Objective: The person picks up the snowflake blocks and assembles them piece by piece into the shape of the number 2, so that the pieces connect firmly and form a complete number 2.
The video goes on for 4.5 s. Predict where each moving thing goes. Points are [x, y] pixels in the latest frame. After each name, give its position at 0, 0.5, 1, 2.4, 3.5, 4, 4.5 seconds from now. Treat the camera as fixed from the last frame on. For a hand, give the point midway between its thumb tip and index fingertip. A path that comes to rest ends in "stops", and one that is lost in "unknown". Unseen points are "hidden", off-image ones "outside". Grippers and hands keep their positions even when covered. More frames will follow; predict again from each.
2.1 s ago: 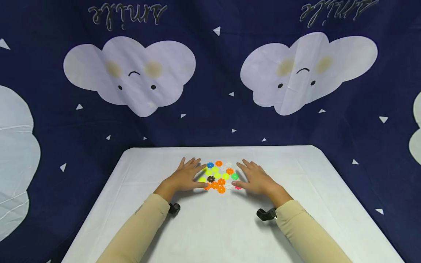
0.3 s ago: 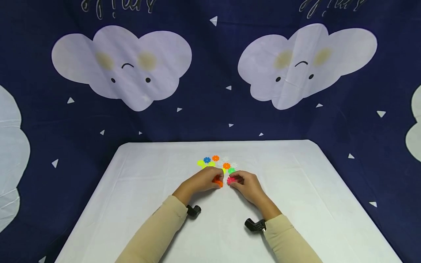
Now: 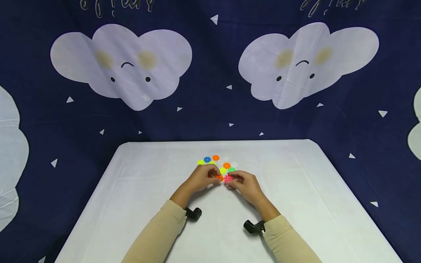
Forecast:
orange snowflake block: [220, 178] [219, 176] [220, 176] [213, 173] stops
pink snowflake block: [228, 179] [226, 179] [226, 180] [219, 175] stops

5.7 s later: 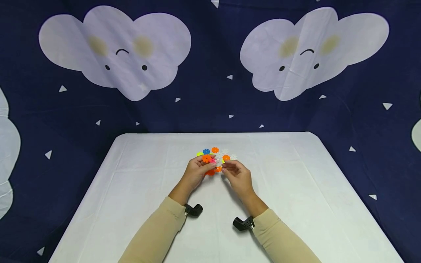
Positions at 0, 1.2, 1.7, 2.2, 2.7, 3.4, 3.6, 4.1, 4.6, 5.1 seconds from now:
orange snowflake block: [219, 169] [219, 168] [219, 168] [219, 167] [219, 165] [219, 161] [219, 161] [218, 165] stops

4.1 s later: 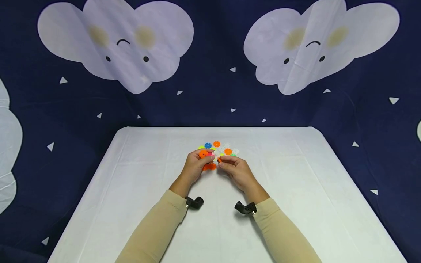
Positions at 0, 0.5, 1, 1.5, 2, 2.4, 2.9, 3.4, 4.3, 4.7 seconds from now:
orange snowflake block: [203, 154] [202, 153] [201, 155] [201, 157] [201, 158] [200, 158] [200, 155] [196, 150] [193, 145] [193, 147]
pink snowflake block: [210, 155] [209, 154] [208, 155] [207, 157] [207, 160] [207, 158] [207, 156] [202, 150] stops
white snowflake block: [216, 155] [215, 153] [214, 155] [214, 157] [214, 159] [214, 158] [213, 156] [209, 149] [205, 146] [206, 147]
orange snowflake block: [220, 159] [218, 161] [218, 161] [217, 163] [217, 165] [217, 163] [218, 161] [213, 153] stops
orange snowflake block: [212, 167] [212, 167] [212, 167] [212, 167] [212, 167] [212, 167] [212, 167] [212, 167] [210, 168] [215, 158]
right hand: [220, 162] [219, 162] [218, 162] [218, 164] [217, 166] [217, 164] [219, 161] [218, 161] [211, 167] [218, 159]

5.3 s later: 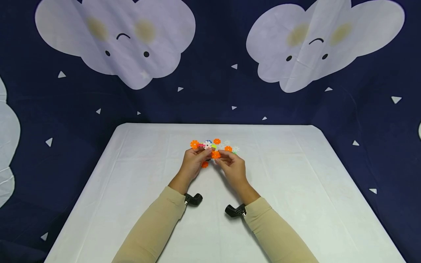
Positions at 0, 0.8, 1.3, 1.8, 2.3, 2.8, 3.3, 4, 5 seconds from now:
orange snowflake block: [195, 145] [197, 146] [198, 144] [197, 144] [191, 145] [187, 145] stops
pink snowflake block: [201, 146] [203, 147] [204, 146] [203, 145] [197, 144] [194, 144] stops
white snowflake block: [207, 145] [209, 146] [211, 145] [210, 145] [203, 142] [200, 142] stops
orange snowflake block: [212, 149] [215, 150] [216, 150] [215, 150] [209, 146] [205, 145] stops
orange snowflake block: [216, 155] [218, 156] [218, 155] [217, 156] [213, 150] [210, 148] stops
orange snowflake block: [205, 164] [205, 164] [205, 164] [205, 164] [205, 164] [205, 164] [202, 165] [211, 158] [213, 153]
left hand: [212, 149] [214, 150] [216, 151] [215, 151] [210, 148] [206, 145] stops
right hand: [218, 157] [219, 157] [220, 157] [219, 157] [214, 161] [203, 165] [202, 166] [211, 159] [216, 153]

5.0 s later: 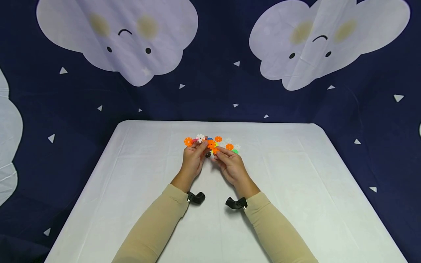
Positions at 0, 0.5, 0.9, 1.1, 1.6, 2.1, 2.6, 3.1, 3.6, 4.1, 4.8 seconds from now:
orange snowflake block: [188, 142] [188, 141] [188, 140] [189, 140] [185, 152] [184, 148] [185, 149] [187, 150] [184, 152] [185, 159] [183, 157]
pink snowflake block: [195, 140] [195, 140] [195, 140] [195, 139] [191, 150] [191, 147] [191, 147] [193, 148] [190, 149] [191, 154] [189, 153]
white snowflake block: [201, 138] [200, 137] [200, 137] [201, 137] [197, 147] [196, 145] [197, 144] [198, 144] [196, 145] [196, 149] [195, 148]
orange snowflake block: [207, 142] [206, 141] [206, 142] [206, 141] [204, 148] [202, 145] [203, 146] [205, 146] [203, 147] stops
left hand: [206, 141] [206, 141] [207, 146] [208, 146] [212, 147] [210, 146] [212, 148] [212, 150] [214, 148] [209, 148] [208, 150]
right hand: [217, 150] [215, 151] [214, 151] [214, 152] [212, 154] [213, 152] [214, 153] [215, 152] [214, 156] stops

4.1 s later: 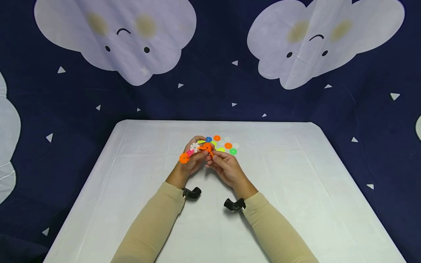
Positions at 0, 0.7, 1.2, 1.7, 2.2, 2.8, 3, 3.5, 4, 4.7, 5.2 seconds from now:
orange snowflake block: [184, 158] [182, 156] [183, 158] [186, 151] [189, 143] [184, 142] [184, 143] [185, 142] [186, 145] stops
pink snowflake block: [189, 153] [188, 151] [189, 154] [192, 147] [195, 142] [190, 140] [190, 140] [191, 140] [192, 142] stops
white snowflake block: [195, 148] [193, 147] [194, 149] [197, 144] [200, 140] [195, 137] [194, 137] [195, 137] [195, 138] [199, 139] [199, 139]
orange snowflake block: [201, 148] [200, 148] [201, 150] [204, 144] [207, 143] [201, 139] [200, 139] [201, 139] [201, 140] [204, 141] [204, 141]
green snowflake block: [233, 151] [233, 151] [233, 151] [233, 151] [233, 151] [233, 151] [233, 151] [231, 152] [219, 153] stops
left hand: [208, 146] [207, 149] [207, 154] [215, 147] [216, 150] [211, 145] [211, 144] [211, 145] [212, 145] [215, 147] [216, 148]
right hand: [212, 155] [211, 157] [211, 159] [214, 152] [216, 151] [235, 150] [234, 151] [230, 153] [219, 155] stops

